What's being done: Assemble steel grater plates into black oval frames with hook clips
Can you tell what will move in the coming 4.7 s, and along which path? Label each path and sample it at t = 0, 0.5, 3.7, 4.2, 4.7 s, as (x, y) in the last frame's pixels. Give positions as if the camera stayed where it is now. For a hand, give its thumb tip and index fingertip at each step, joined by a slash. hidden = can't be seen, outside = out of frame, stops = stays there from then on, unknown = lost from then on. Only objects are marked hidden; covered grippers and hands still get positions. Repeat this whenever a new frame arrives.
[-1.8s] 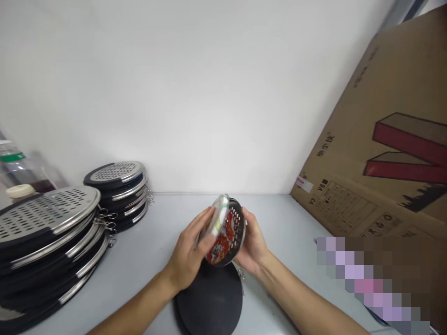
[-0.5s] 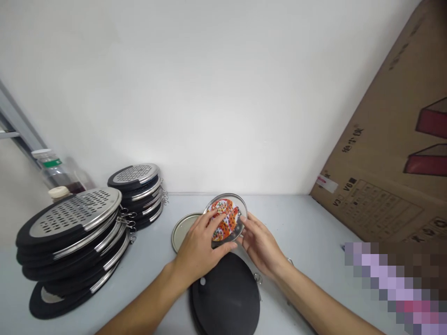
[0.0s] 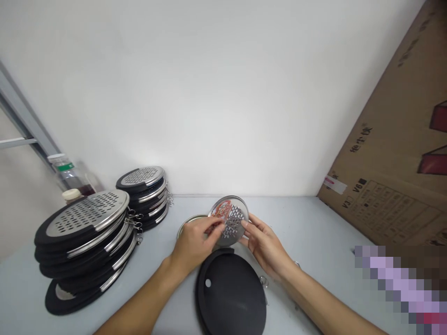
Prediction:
red patterned perforated disc: (222, 212) (199, 204) stops
perforated steel grater plate: (231, 221) (253, 209) (243, 200) stops
black oval frame: (122, 181) (122, 181) (122, 181) (121, 185) (133, 160)
perforated steel grater plate: (142, 176) (142, 176) (142, 176) (142, 176) (157, 155)
left hand: (221, 225)/(221, 219) (192, 201)/(191, 200) (153, 161)/(150, 159) (130, 171)/(127, 175) (142, 148)/(140, 148)
right hand: (242, 219)/(237, 212) (265, 208)/(268, 205) unknown

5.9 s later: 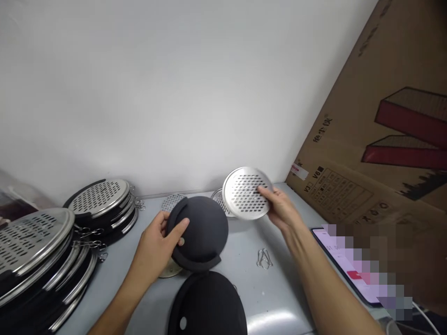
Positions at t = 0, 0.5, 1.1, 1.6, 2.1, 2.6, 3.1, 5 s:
black oval frame: (198, 233) (222, 287) (221, 294) stops
perforated steel grater plate: (247, 193) (263, 198) (234, 190) (241, 207) (234, 209) (222, 210) (205, 220) (219, 198)
blue printed tin base with olive inside: hidden (253, 202) (237, 225) (225, 223) (171, 218) (170, 249) stops
yellow perforated disc: hidden hidden hidden hidden (234, 208) (222, 209) (197, 217) (174, 206)
perforated steel grater plate: (28, 238) (28, 238) (28, 238) (28, 238) (28, 238) (28, 238) (28, 238) (60, 204)
left hand: (192, 222)/(185, 225) (202, 267)/(204, 247) (243, 256)/(229, 203) (231, 249)/(220, 204) (164, 206)/(163, 197) (170, 221)/(169, 212) (199, 227)/(198, 213) (41, 177)/(46, 177)
right hand: (256, 190)/(255, 187) (244, 197)/(239, 195) (250, 197)/(222, 205) (246, 203)/(223, 206) (251, 192)/(235, 194) (237, 202)/(234, 199) (215, 217)/(212, 214) (242, 199)/(236, 192)

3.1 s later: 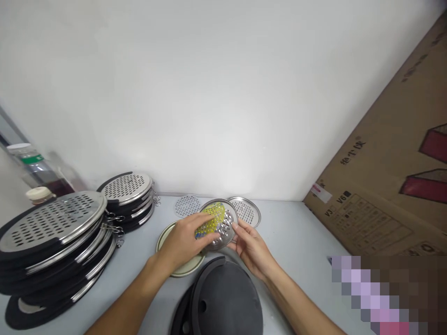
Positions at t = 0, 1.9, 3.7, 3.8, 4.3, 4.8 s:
perforated steel grater plate: (221, 224) (234, 205) stops
yellow perforated disc: (212, 221) (189, 205) stops
black oval frame: (8, 251) (57, 217) hidden (257, 297) stops
perforated steel grater plate: (52, 220) (107, 187) (291, 233) (283, 230) (274, 230) (265, 234)
white round tin base: hidden hidden (293, 225) (281, 222) (250, 223) (242, 220)
left hand: (215, 231)/(214, 216) (98, 163)/(97, 163) (274, 250)/(266, 204) (270, 252)/(267, 209) (263, 251)/(255, 211) (252, 237)/(250, 210)
right hand: (232, 223)/(229, 220) (262, 210)/(254, 201) (266, 214)/(244, 209) (277, 211)/(246, 210) (275, 207)/(253, 210) (271, 207)/(254, 202)

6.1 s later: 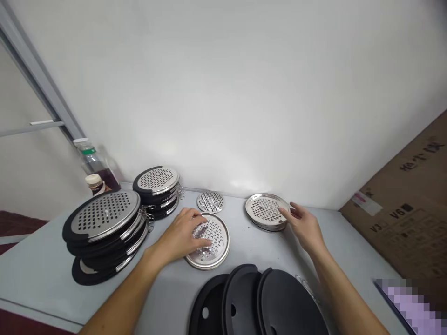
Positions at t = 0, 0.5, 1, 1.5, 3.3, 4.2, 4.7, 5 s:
perforated steel grater plate: (267, 210) (267, 212) (267, 212) (266, 212) (301, 205) stops
small perforated silver disc: (209, 239) (211, 240) (213, 238) (211, 200) (216, 199) stops
black oval frame: (71, 231) (71, 231) (71, 231) (71, 231) (263, 252) (321, 310) (334, 333) (334, 333)
perforated steel grater plate: (105, 211) (105, 211) (105, 211) (105, 211) (266, 233) (352, 220) (366, 267) (350, 240)
white round tin base: hidden hidden hidden hidden hidden (337, 216) (332, 256) (328, 253)
left hand: (209, 242)/(209, 221) (211, 261)/(215, 226) (212, 252)/(216, 220) (213, 209)/(211, 193) (260, 219)/(247, 203) (299, 280)/(300, 256) (309, 249)/(315, 215) (324, 275)/(310, 217)
right hand: (279, 208)/(286, 203) (285, 213)/(287, 210) (283, 214)/(285, 211) (273, 215)/(272, 211) (294, 232)/(278, 213) (327, 201)/(322, 207) unknown

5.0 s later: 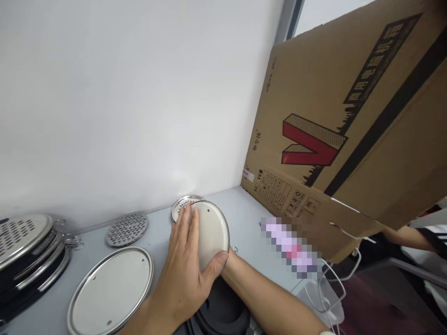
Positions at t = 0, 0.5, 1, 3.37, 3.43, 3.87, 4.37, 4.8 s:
perforated steel grater plate: (221, 216) (205, 194) (196, 221) (188, 212) stops
white round tin base: (209, 234) (203, 228) (157, 207) (110, 294) stops
small perforated silver disc: hidden hidden (196, 219) (120, 233) stops
black oval frame: hidden hidden hidden hidden hidden outside (139, 267) (202, 240)
perforated steel grater plate: hidden hidden hidden outside outside (23, 315) (170, 237) (209, 208)
left hand: (218, 251)/(199, 210) (212, 246)/(199, 204) (144, 200)/(162, 189) outside outside unknown

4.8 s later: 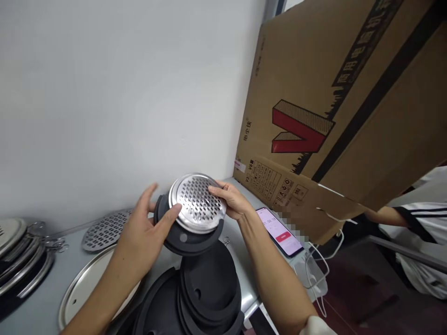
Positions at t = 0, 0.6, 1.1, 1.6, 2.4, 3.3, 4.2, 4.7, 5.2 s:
black oval frame: (187, 234) (213, 263) (221, 260) stops
perforated steel grater plate: (198, 201) (249, 180) (225, 190) (198, 206) (187, 208) (180, 204) (180, 201) (180, 201) hidden
cream round tin base: hidden (235, 181) (207, 193) (176, 185) (108, 285) stops
small perforated silver disc: hidden hidden hidden (196, 206) (188, 207) (100, 230) (106, 230) (106, 230) hidden
black oval frame: outside outside outside outside outside outside hidden hidden (149, 221)
perforated steel grater plate: (8, 234) (8, 234) (8, 234) (8, 234) (8, 234) (8, 234) hidden hidden (170, 195)
left hand: (178, 204)/(157, 187) (201, 234)/(208, 222) (224, 213)/(210, 180) (170, 192)/(174, 177) (95, 259)/(98, 245) (82, 213)/(88, 209) unknown
right hand: (212, 189)/(208, 183) (226, 178)/(223, 178) (220, 184)/(200, 176) (217, 180)/(195, 182) (200, 191)/(191, 188) (189, 187)/(190, 186) (204, 185)/(203, 182) (200, 187)/(197, 186) (189, 203)/(194, 177)

